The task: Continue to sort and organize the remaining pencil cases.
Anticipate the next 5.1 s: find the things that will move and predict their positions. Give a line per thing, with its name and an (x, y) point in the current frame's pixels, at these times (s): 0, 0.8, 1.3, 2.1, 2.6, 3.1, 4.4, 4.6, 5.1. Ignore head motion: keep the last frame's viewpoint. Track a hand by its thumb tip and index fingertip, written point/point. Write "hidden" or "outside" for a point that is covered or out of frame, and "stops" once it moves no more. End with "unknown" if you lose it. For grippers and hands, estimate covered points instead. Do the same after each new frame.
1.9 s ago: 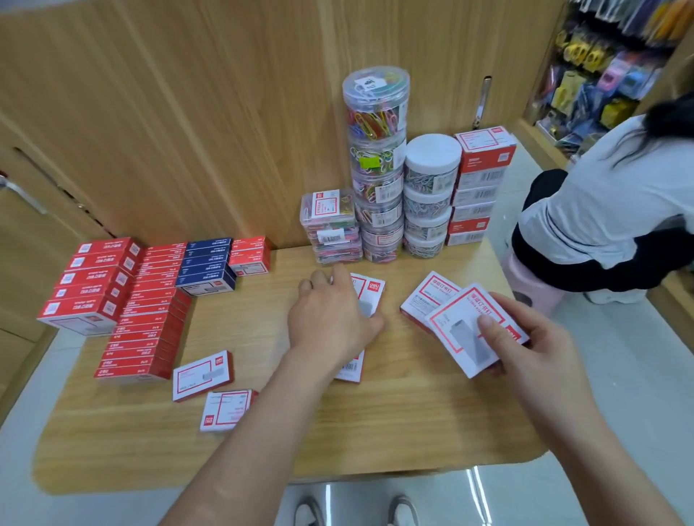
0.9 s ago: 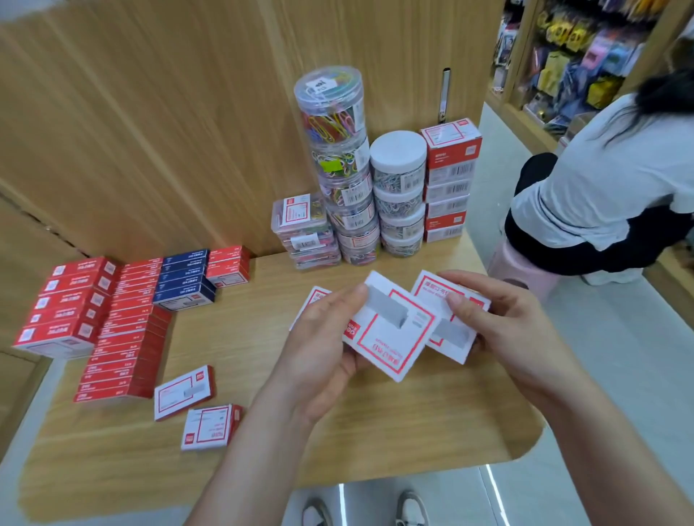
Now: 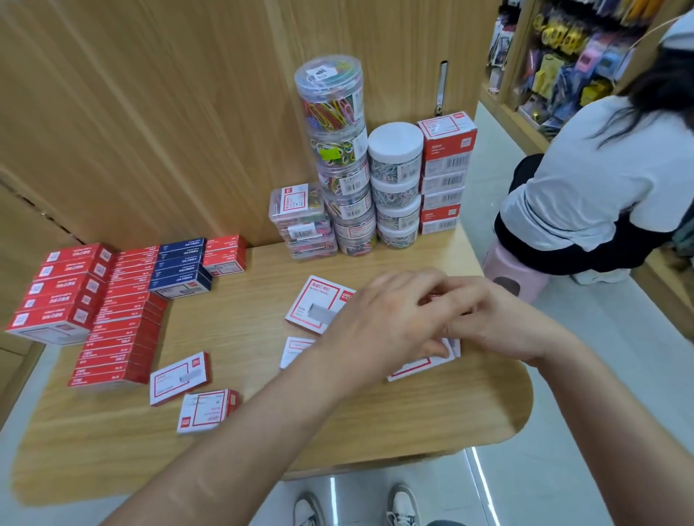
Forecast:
large red and white staple box: (447, 346) (403, 293) (411, 277) (393, 299) (386, 301) (127, 304) (42, 331) (44, 330) (35, 332)
large red and white staple box: (423, 358) (401, 319) (406, 307) (393, 313) (384, 315) (123, 319) (38, 344) (40, 343) (30, 345)
large red and white staple box: (322, 306) (322, 306) (339, 287) (389, 328) (376, 336) (52, 358) (23, 362) (30, 360) (35, 363)
small thick red and white box: (207, 411) (207, 411) (207, 411) (207, 411) (207, 411) (207, 411) (207, 411) (207, 411) (193, 410)
left hand: (439, 353)/(472, 283) (346, 294)/(335, 252) (380, 311)/(332, 237) (391, 352)/(373, 270) (389, 349)/(378, 263) (148, 371)/(89, 251) (62, 373)/(36, 318) (59, 371)/(41, 317) (21, 375)/outside
right hand: (415, 326)/(409, 311) (398, 325)/(402, 279) (407, 288)/(398, 274) (395, 321)/(391, 280) (404, 290)/(392, 292) (138, 376)/(114, 297) (28, 361)/(74, 337) (31, 360)/(71, 335) (54, 372)/(88, 319)

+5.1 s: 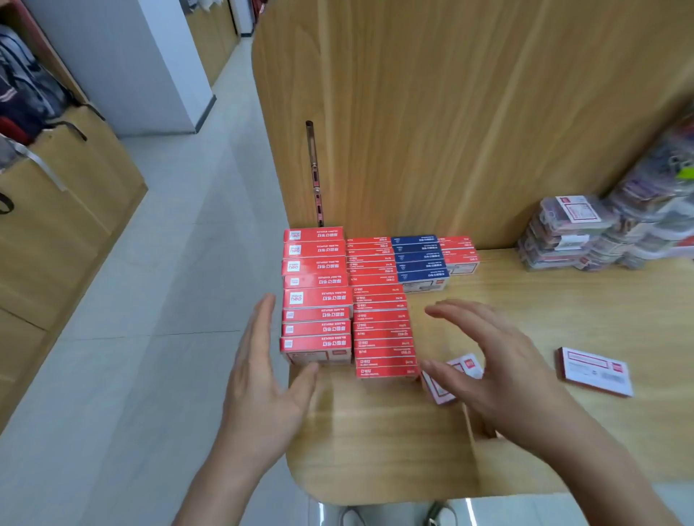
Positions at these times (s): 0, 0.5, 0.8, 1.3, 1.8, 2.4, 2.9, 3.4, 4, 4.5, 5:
slim red and white staple box: (452, 379) (461, 375) (460, 382) (452, 410) (368, 400) (379, 382) (389, 382) stops
small thick red and white box: (518, 415) (520, 413) (561, 392) (544, 389) (522, 380) (518, 376) (518, 376) (518, 376) (518, 376) (518, 376) (535, 385)
slim red and white staple box: (594, 371) (594, 371) (594, 371) (594, 371) (594, 371) (594, 371) (594, 371) (594, 371) (594, 371) (594, 371) (625, 356)
left hand: (321, 360)/(272, 289) (471, 417)/(464, 380) (475, 405)/(463, 352) (478, 425)/(462, 374) (381, 407)/(375, 379) (375, 396)/(365, 373) (375, 405)/(363, 372) (383, 403)/(365, 359) (363, 392)/(307, 324) (435, 401)/(445, 375) (498, 402)/(527, 376)
right hand: (418, 363)/(419, 309) (505, 435)/(488, 382) (540, 405)/(509, 384) (506, 403)/(494, 364) (498, 389)/(478, 360) (419, 388)/(417, 365) (418, 393)/(419, 377) (405, 379)/(423, 336) (390, 362)/(395, 305) (549, 386)/(563, 321) (630, 336)/(592, 344)

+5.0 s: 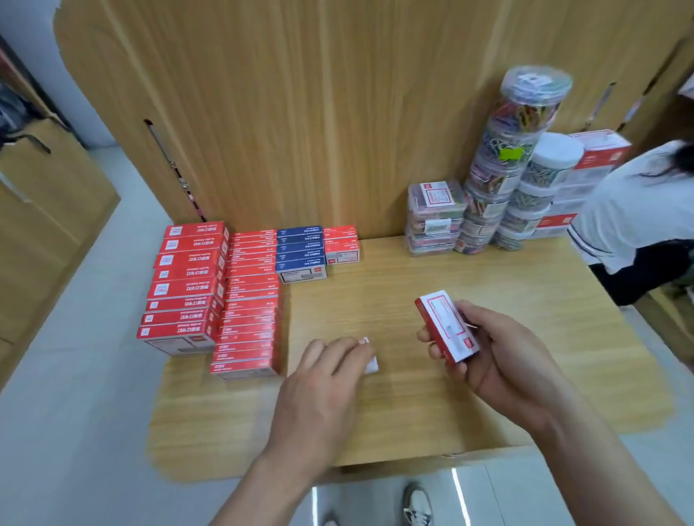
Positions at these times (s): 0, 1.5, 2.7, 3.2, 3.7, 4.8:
small thick red and white box: (367, 358) (358, 360) (358, 360) (377, 366) (416, 342) (642, 115)
slim red and white staple box: (447, 326) (242, 386) (247, 376) stops
left hand: (349, 378)/(372, 351) (239, 396)/(215, 354) (225, 408)/(220, 355) (377, 377)/(364, 339) (421, 358)/(410, 328) (638, 133)/(631, 92)
right hand: (452, 308)/(421, 317) (278, 397)/(281, 377) (353, 398)/(341, 332) (383, 344)/(387, 364) (437, 330)/(409, 321) (631, 131)/(648, 94)

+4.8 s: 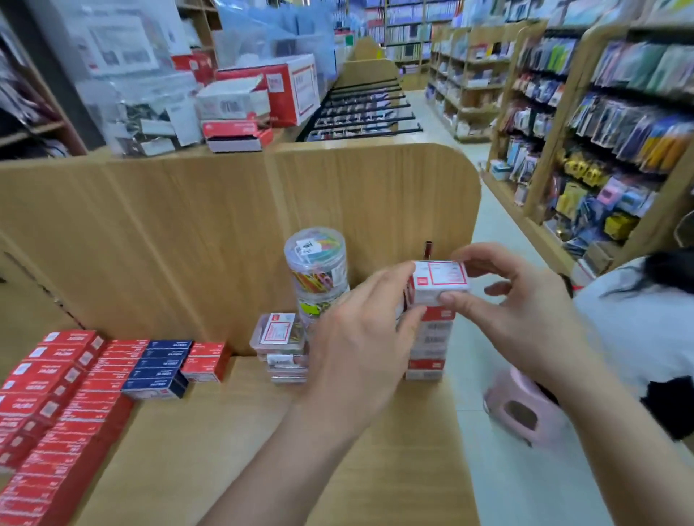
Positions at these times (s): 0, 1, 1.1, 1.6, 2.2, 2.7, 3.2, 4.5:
left hand: (423, 305)/(415, 261) (415, 304)/(418, 269) (385, 318)/(379, 289) (324, 368)/(253, 321) (312, 363)/(263, 322) (318, 366)/(255, 320) (393, 368)/(389, 303) (272, 412)/(277, 395)
right hand: (438, 295)/(447, 260) (448, 293)/(455, 273) (438, 302)/(456, 274) (405, 362)/(435, 321) (413, 364)/(434, 328) (408, 368)/(442, 332) (415, 375)/(452, 330) (345, 412)/(351, 412)

